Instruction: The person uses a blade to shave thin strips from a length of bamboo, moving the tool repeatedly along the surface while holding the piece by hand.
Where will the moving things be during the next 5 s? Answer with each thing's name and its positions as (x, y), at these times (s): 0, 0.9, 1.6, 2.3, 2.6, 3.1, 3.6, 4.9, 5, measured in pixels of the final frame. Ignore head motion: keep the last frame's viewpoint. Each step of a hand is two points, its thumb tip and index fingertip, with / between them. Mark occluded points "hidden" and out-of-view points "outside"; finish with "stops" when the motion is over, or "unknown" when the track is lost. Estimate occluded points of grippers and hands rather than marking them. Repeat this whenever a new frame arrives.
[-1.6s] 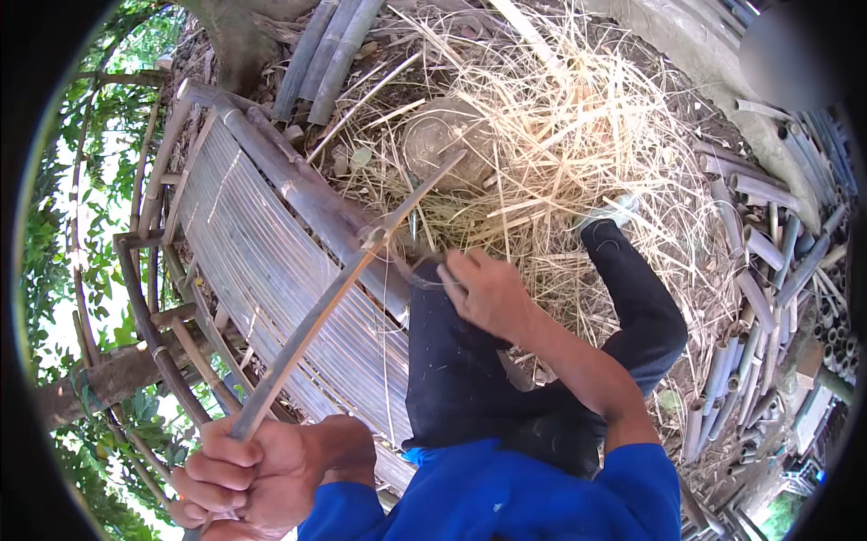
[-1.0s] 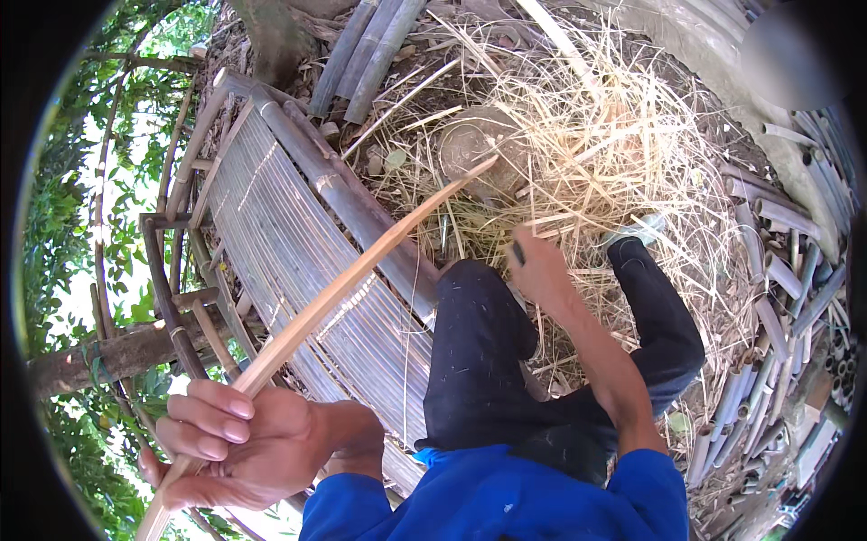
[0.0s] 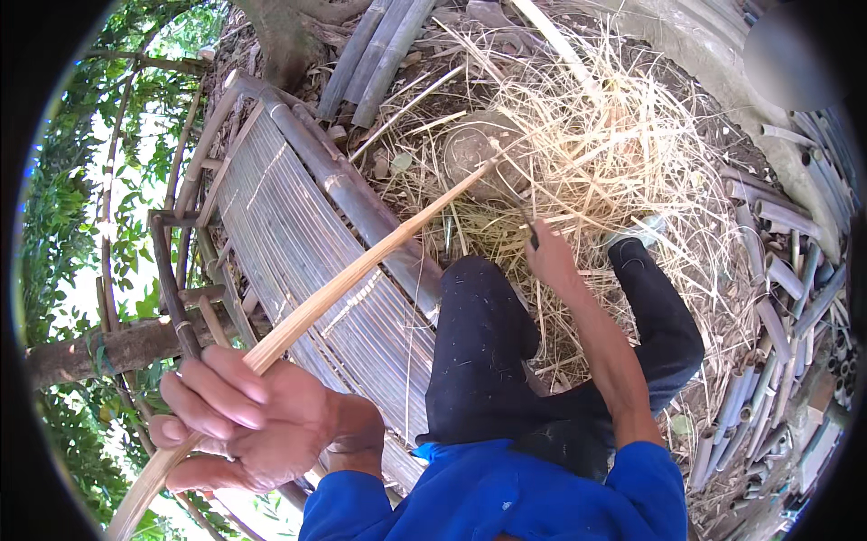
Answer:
long thin bamboo strip: (345, 280) (404, 230) (237, 176) (113, 316) (315, 416) (413, 384) (495, 290) (536, 332) (554, 329)
machete with dark handle: (523, 212) (513, 219) (493, 208) (605, 271) (355, 422) (388, 407) (614, 168) (586, 238) (718, 151)
left hand: (172, 491)/(175, 434) (203, 479)/(214, 421) (158, 220)/(220, 133) (174, 410)/(164, 339) (313, 458)/(362, 447) (374, 466)/(407, 455) (404, 490)/(407, 477) (434, 489)/(443, 474) (423, 507)/(431, 497)
right hand: (529, 241)/(535, 235) (514, 225)/(520, 221) (498, 277)/(513, 260) (591, 412)/(614, 400) (432, 485)/(504, 453) (450, 457)/(519, 426) (641, 247)/(649, 246) (614, 308)/(640, 278) (731, 213)/(720, 234)

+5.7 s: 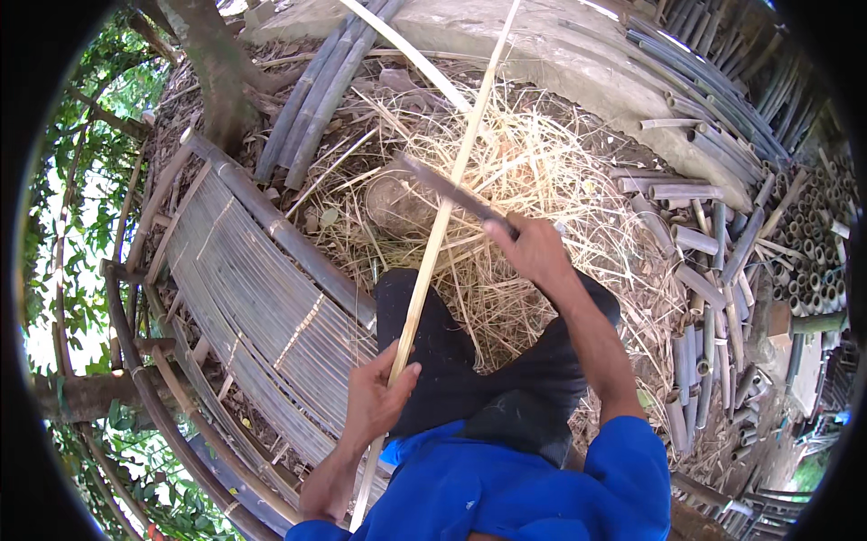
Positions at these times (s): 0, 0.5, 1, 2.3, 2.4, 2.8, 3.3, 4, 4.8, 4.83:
long thin bamboo strip: (433, 246) (422, 284) (420, 278) (434, 256) (416, 245) (435, 250) (442, 242) (482, 261) (437, 244) (439, 244)
machete with dark handle: (458, 196) (461, 196) (422, 288) (455, 188) (443, 226) (465, 220) (458, 212) (565, 155) (475, 192) (466, 213)
left hand: (418, 369)/(415, 347) (408, 366)/(412, 346) (411, 355)/(415, 331) (395, 356)/(397, 345) (398, 344)/(396, 329) (403, 368)/(405, 355) (407, 371)/(409, 359) (388, 439)/(391, 425) (382, 378)/(384, 376) (384, 376)/(386, 374)
right hand: (485, 228)/(507, 237) (487, 227)/(505, 247) (461, 302)/(485, 303) (475, 226)/(486, 245) (465, 259)/(485, 270) (483, 237)/(498, 248) (489, 245)/(508, 253) (570, 161)/(565, 190) (492, 223)/(498, 236) (486, 239)/(495, 246)

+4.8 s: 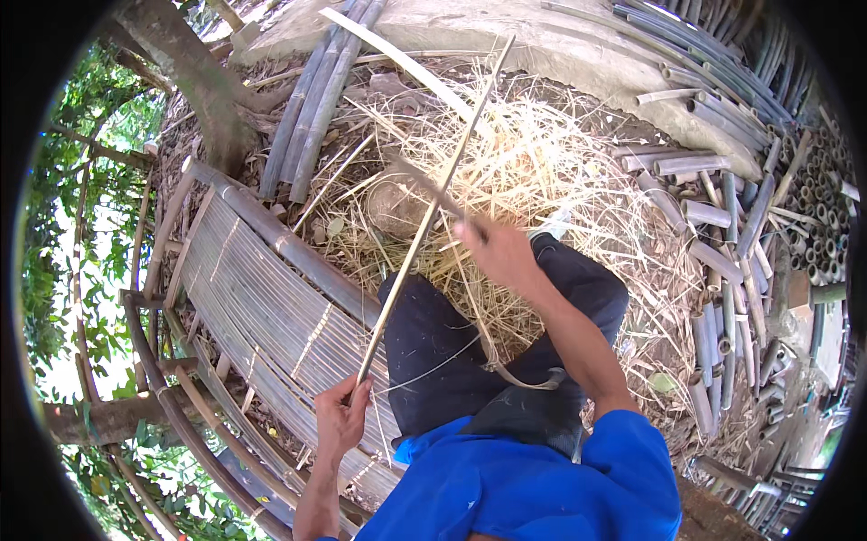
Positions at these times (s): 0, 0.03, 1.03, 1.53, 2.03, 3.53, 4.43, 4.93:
long thin bamboo strip: (412, 253) (414, 252) (412, 298) (412, 283) (415, 253) (406, 276) (426, 291) (406, 284)
machete with dark handle: (440, 197) (433, 220) (460, 184) (417, 290) (411, 289) (394, 312) (519, 147) (412, 249)
left hand: (369, 385)/(372, 382) (370, 383)/(373, 380) (386, 353)/(398, 338) (400, 312)/(418, 313) (397, 322)/(414, 313) (407, 342)/(413, 323) (388, 404)/(393, 388) (412, 340)/(412, 311)
right hand: (456, 228)/(472, 237) (451, 245)/(470, 248) (487, 220)/(497, 232) (454, 302)/(475, 298) (452, 279)/(476, 275) (436, 316)/(470, 301) (525, 169)/(539, 194) (441, 286)/(477, 279)

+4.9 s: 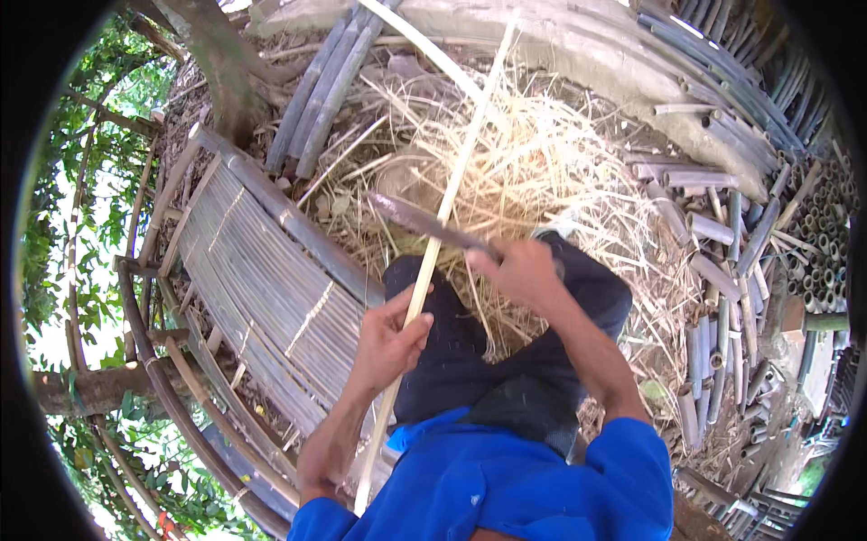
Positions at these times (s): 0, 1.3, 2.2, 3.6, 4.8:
long thin bamboo strip: (428, 264) (357, 305) (322, 286) (371, 202) (376, 202)
machete with dark handle: (433, 229) (526, 154) (453, 244) (420, 199) (431, 186)
left hand: (431, 323)/(432, 293) (296, 400)/(297, 394) (186, 366)/(225, 347) (283, 212)/(308, 194) (272, 206)/(298, 190)
right hand: (463, 269)/(497, 265) (489, 164)/(489, 178) (436, 249)/(446, 247) (420, 208)/(426, 202) (431, 194)/(436, 188)

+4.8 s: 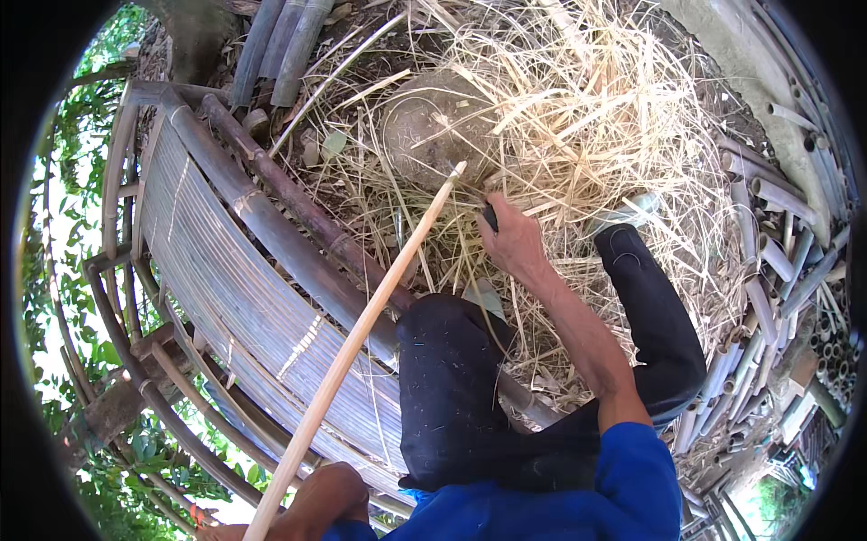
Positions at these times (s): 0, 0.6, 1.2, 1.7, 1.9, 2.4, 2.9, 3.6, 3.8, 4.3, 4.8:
long thin bamboo strip: (363, 325) (362, 342) (342, 353) (350, 347) (341, 350) (340, 336) (344, 341) (335, 361) (343, 356) (336, 337) (353, 350)
machete with dark handle: (481, 200) (463, 231) (480, 176) (453, 250) (355, 264) (408, 206) (487, 175) (367, 264) (465, 221) (479, 176) (427, 191)
right hand: (479, 217)/(491, 206) (475, 257)/(483, 249) (497, 214)/(507, 208) (454, 285)/(467, 275) (447, 288)/(456, 281) (467, 245)/(475, 237) (503, 211)/(513, 207) (451, 285)/(466, 278) (472, 246)/(480, 240) (488, 207)/(494, 200) (469, 238)/(473, 226)

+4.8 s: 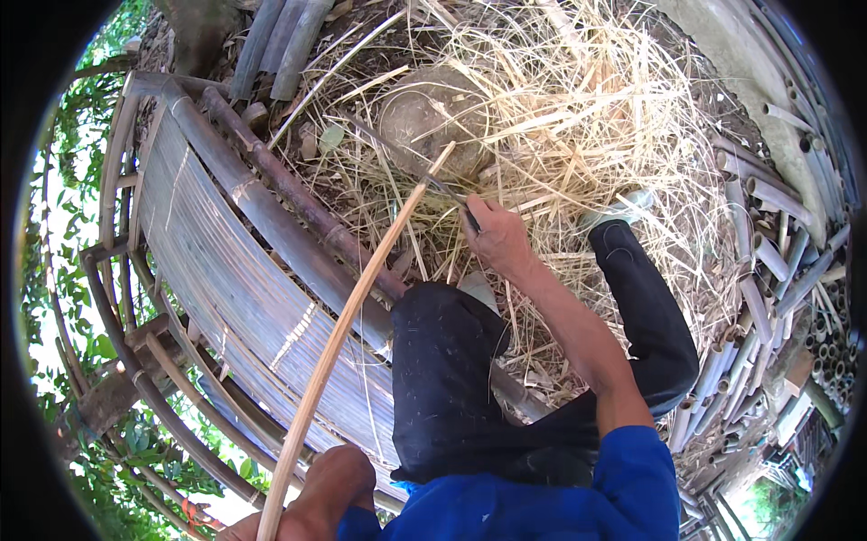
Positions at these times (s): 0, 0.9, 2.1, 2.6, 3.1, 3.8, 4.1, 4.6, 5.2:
long thin bamboo strip: (345, 318) (346, 300) hidden hidden (387, 253) (198, 493) (253, 537) outside outside
machete with dark handle: (423, 174) (452, 175) (475, 149) (481, 154) (464, 121) (398, 527) outside outside outside
right hand: (463, 220)/(467, 209) (467, 205)/(476, 203) (475, 160)/(490, 154) (473, 163)/(485, 156) (481, 172)/(499, 167) (417, 521)/(441, 517) outside outside outside

